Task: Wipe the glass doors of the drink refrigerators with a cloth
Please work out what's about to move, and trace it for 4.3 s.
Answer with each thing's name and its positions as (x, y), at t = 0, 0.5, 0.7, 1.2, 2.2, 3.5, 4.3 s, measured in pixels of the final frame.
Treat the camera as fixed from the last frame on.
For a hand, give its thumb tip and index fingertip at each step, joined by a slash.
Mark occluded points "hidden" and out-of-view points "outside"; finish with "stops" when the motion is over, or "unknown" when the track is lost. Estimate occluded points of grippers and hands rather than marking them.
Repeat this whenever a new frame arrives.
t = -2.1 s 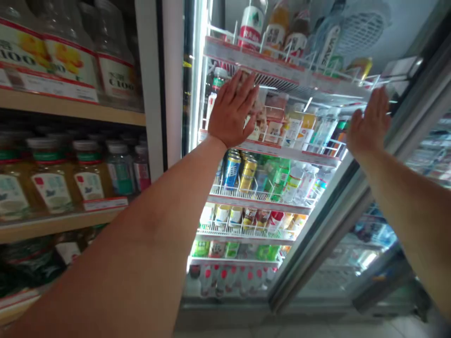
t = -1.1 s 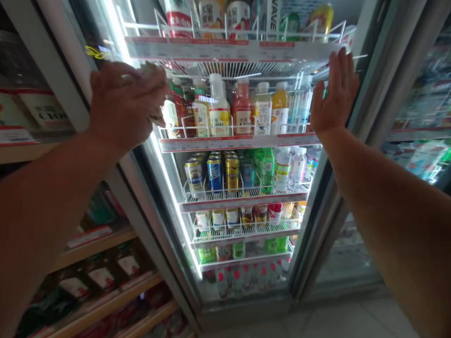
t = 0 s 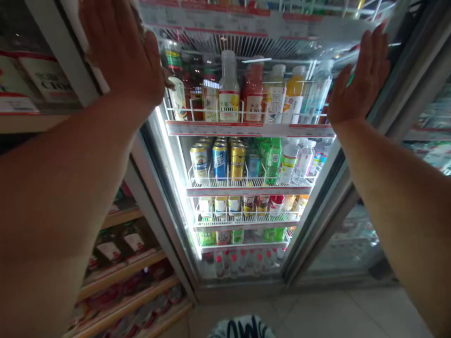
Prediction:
crumpled beige cloth: (141, 45) (150, 20) (184, 71) (206, 83) (217, 50) (228, 62) (205, 10)
left hand: (165, 48)/outside (180, 45)/outside (225, 110)/(233, 76) (234, 122)/(251, 101) (233, 93)/(254, 67) (236, 96)/(254, 58) (236, 66)/(259, 37)
right hand: (348, 67)/(366, 35) (345, 71)/(362, 34) (344, 73)/(362, 31) (343, 76)/(361, 31) (346, 73)/(363, 37) stops

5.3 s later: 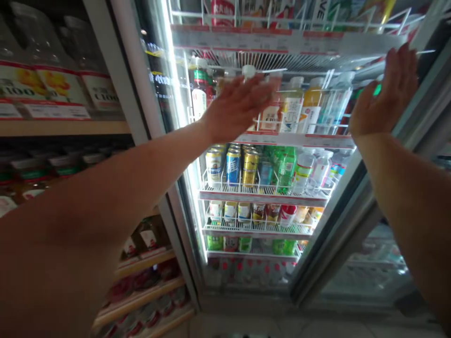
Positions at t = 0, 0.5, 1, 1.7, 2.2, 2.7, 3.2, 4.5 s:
crumpled beige cloth: (236, 90) (238, 118) (240, 76) (275, 110) (280, 80) (276, 52) (256, 70) (271, 110)
left hand: (252, 115)/(273, 96) (249, 144)/(271, 141) (262, 110)/(285, 99) (283, 127)/(306, 126) (292, 112)/(319, 103) (290, 88)/(316, 67) (277, 96)/(301, 81) (281, 137)/(304, 132)

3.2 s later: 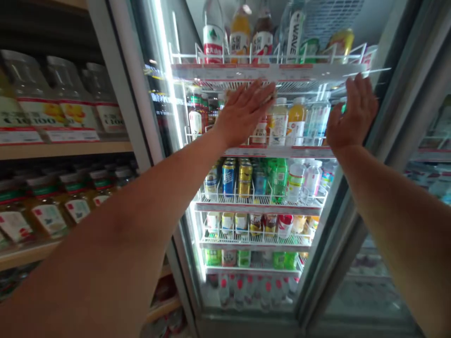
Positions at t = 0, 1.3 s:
crumpled beige cloth: (240, 98) (256, 128)
left hand: (259, 117)/(278, 104) (267, 151)/(287, 146)

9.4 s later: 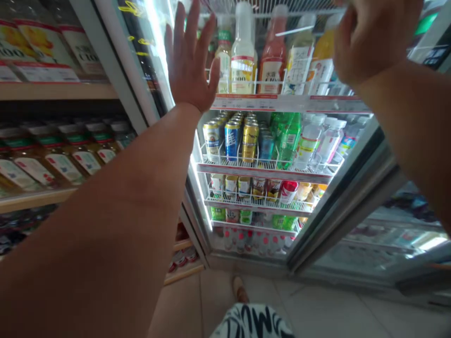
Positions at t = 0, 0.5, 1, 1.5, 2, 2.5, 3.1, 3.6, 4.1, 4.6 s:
crumpled beige cloth: (347, 6) (337, 22) (327, 37) (296, 39) (301, 39) (340, 27) (305, 37) (290, 46) (293, 44) (298, 36)
right hand: (332, 34)/outside (326, 39)/outside (312, 53)/(304, 22) (301, 72)/(285, 43) (308, 60)/(300, 19) (324, 44)/outside (304, 69)/(297, 28) (295, 80)/(277, 50) (292, 86)/(280, 50) (295, 81)/(287, 44)

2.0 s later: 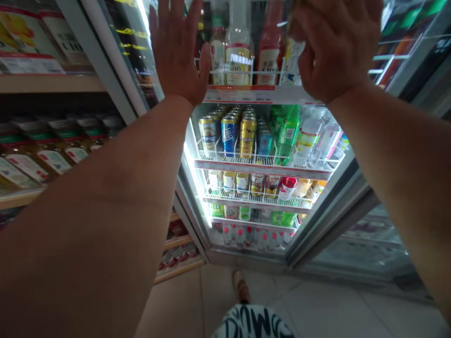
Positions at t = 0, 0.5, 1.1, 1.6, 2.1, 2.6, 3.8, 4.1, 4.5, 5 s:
crumpled beige cloth: (299, 19) (342, 4) (303, 17) (286, 28) (289, 25) (295, 16) (271, 54) (321, 2) outside (288, 3)
left hand: (203, 48)/outside (203, 50)/outside (212, 54)/outside (209, 53)/outside (208, 52)/outside (203, 53)/outside (203, 49)/outside (206, 48)/outside (205, 48)/outside (203, 52)/outside
right hand: (307, 44)/outside (324, 25)/outside (302, 55)/(294, 6) (292, 68)/(271, 33) (289, 74)/(275, 33) (292, 69)/(284, 26) (279, 101)/(259, 71) (303, 60)/(304, 5) (288, 37)/outside (283, 45)/(276, 4)

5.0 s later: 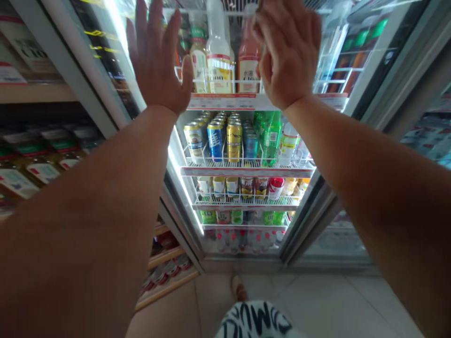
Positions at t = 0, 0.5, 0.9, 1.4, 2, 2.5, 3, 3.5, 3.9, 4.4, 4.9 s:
crumpled beige cloth: (261, 24) (270, 21) (261, 30) (268, 33) (245, 40) (249, 37) (244, 46) (237, 59) (240, 52) (231, 71) (231, 69)
right hand: (259, 60)/(250, 24) (261, 58)/(256, 19) (257, 66)/(252, 24) (261, 57)/(256, 24) (249, 84)/(235, 55) (250, 81)/(238, 53) (248, 86)/(234, 58) (244, 96)/(228, 72) (247, 97)/(231, 68) (243, 109)/(222, 87) (241, 108)/(221, 85)

